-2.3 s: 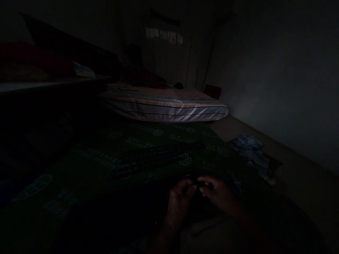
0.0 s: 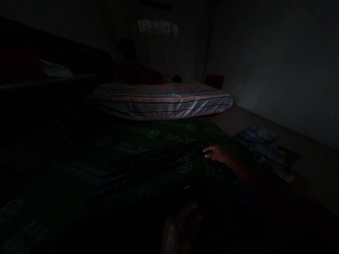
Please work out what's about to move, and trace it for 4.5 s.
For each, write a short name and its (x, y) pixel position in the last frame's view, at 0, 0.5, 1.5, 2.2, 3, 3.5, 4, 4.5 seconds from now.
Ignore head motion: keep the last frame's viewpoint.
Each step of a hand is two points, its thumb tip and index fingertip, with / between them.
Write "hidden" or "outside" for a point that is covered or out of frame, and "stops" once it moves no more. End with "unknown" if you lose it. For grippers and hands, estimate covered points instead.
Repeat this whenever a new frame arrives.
wire keycap puller with dark handle: hidden hidden hidden hidden hidden (217, 200) (216, 206) (217, 208)
left hand: (190, 209)/(189, 199) (200, 217)/(199, 207) (198, 214)/(199, 207) (197, 210)/(200, 203) (199, 212)/(203, 205) (200, 218)/(208, 212) (204, 218)/(207, 212) (202, 214)/(206, 213)
right hand: (206, 157)/(203, 153) (205, 157)/(203, 153) (217, 144)/(215, 152) (216, 204)/(215, 204) (211, 214)/(213, 213) (209, 202)/(210, 200) (212, 206)/(209, 204) (213, 209)/(209, 209)

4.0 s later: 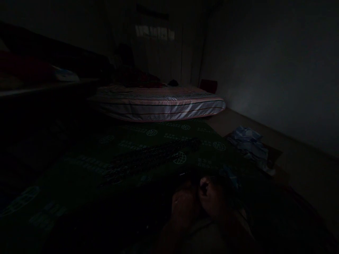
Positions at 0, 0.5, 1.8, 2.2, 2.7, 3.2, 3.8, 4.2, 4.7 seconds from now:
wire keycap puller with dark handle: (204, 188) (205, 189) (205, 191) (214, 181) (205, 184) (201, 183) (200, 181) (207, 160) hidden
black keycap: hidden hidden hidden hidden (194, 185) (192, 183) (192, 182) (200, 162) (201, 148)
left hand: (195, 196)/(198, 193) (193, 194)/(197, 194) (193, 191)/(198, 188) (194, 189)/(194, 182) (194, 188)/(196, 182) (192, 186)/(193, 182) (191, 185)/(192, 183) (191, 185)/(190, 180) (191, 188)/(191, 185)
right hand: (201, 188)/(199, 187) (202, 189)/(199, 190) (198, 188)/(198, 193) (208, 178)/(206, 182) (200, 187)/(191, 180) (196, 188)/(190, 186) (195, 186)/(189, 186) (202, 165)/(199, 163) (202, 151)/(201, 149)

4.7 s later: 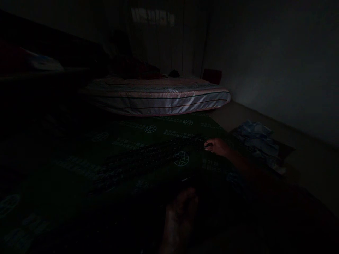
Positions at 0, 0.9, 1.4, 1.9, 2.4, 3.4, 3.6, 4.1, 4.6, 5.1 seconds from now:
left hand: (196, 199)/(195, 194) (197, 201)/(197, 196) (197, 201)/(198, 196) (198, 201)/(198, 195) (198, 201)/(199, 196) (202, 203)/(207, 197) (199, 213)/(205, 204) outside outside outside
right hand: (206, 150)/(205, 148) (206, 148)/(205, 146) (207, 148)/(205, 146) (206, 148)/(204, 146) (206, 148)/(204, 145) (253, 191)/(233, 197) (249, 238)/(232, 246) outside outside outside

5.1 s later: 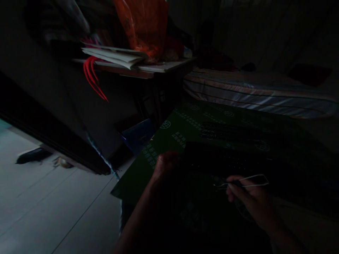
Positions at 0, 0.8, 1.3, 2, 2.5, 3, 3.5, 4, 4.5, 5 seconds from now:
wire keycap puller with dark handle: (236, 184) (198, 158) (194, 159) (193, 156) (192, 157) (194, 156) (195, 157) (198, 164) (197, 162) (201, 162)
left hand: (181, 159)/(181, 158) (171, 155)/(170, 153) (177, 159)/(178, 157) (186, 169)/(188, 164) (186, 169)/(188, 163) (187, 169)/(190, 163) (186, 169)/(187, 162) (181, 169)/(182, 165) (167, 154)/(168, 155) (184, 164)/(188, 162)
right hand: (230, 183)/(227, 181) (190, 161)/(193, 159) (186, 163)/(189, 161) (184, 159)/(187, 161) (185, 159)/(187, 162) (187, 159)/(189, 161) (188, 159)/(189, 162) (190, 166)/(191, 166) (191, 164)/(191, 163) (193, 164)/(194, 164)

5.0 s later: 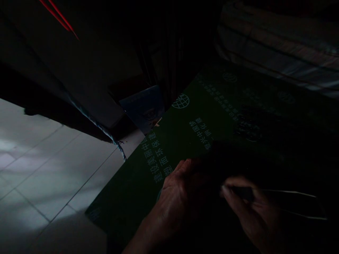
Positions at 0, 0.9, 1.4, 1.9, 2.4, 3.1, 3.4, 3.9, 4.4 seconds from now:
wire keycap puller with dark handle: (243, 193) (244, 186) (240, 190) (238, 186) (242, 188) (255, 182) (257, 180) (250, 188) (260, 176)
left hand: (209, 187)/(216, 181) (210, 189)/(214, 183) (206, 188)/(208, 184) (207, 186)/(210, 185) (207, 186)/(211, 178) (206, 186)/(207, 186) (205, 179)/(199, 180) (204, 177)/(197, 175) (211, 189)/(209, 185)
right hand: (226, 190)/(225, 188) (229, 184)/(227, 187) (226, 188)/(223, 186) (225, 186)/(223, 185) (230, 184)/(227, 188) (239, 177)/(237, 177) (243, 174)/(241, 171) (253, 181)/(236, 180) (233, 200)/(218, 179)

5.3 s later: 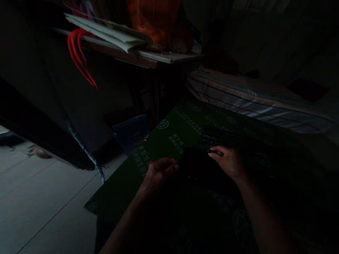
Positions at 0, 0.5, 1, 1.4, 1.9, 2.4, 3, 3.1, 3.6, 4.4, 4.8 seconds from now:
wire keycap puller with dark handle: (218, 153) hidden hidden hidden hidden hidden (224, 164) (219, 168) (214, 166) (206, 164) (209, 167)
black keycap: (209, 151) (200, 146) (200, 146) (200, 146) (200, 146) hidden hidden hidden hidden hidden hidden
left hand: (180, 167)/(177, 165) (180, 166)/(178, 165) (181, 167)/(179, 166) (181, 167)/(178, 165) (180, 167)/(179, 166) (180, 167)/(178, 165) (181, 168)/(179, 165) (181, 169)/(179, 165) (182, 171)/(182, 168) (183, 172)/(183, 169) (185, 175)/(184, 170)
right hand: (209, 154)/(208, 151) (200, 148)/(199, 146) (200, 149)/(199, 147) (200, 149)/(200, 147) (200, 149)/(200, 146) (206, 142)/(207, 146) (227, 152)/(218, 159) (221, 157)/(214, 164) (193, 173)/(193, 178) (196, 162)/(197, 169) (200, 161)/(201, 170)

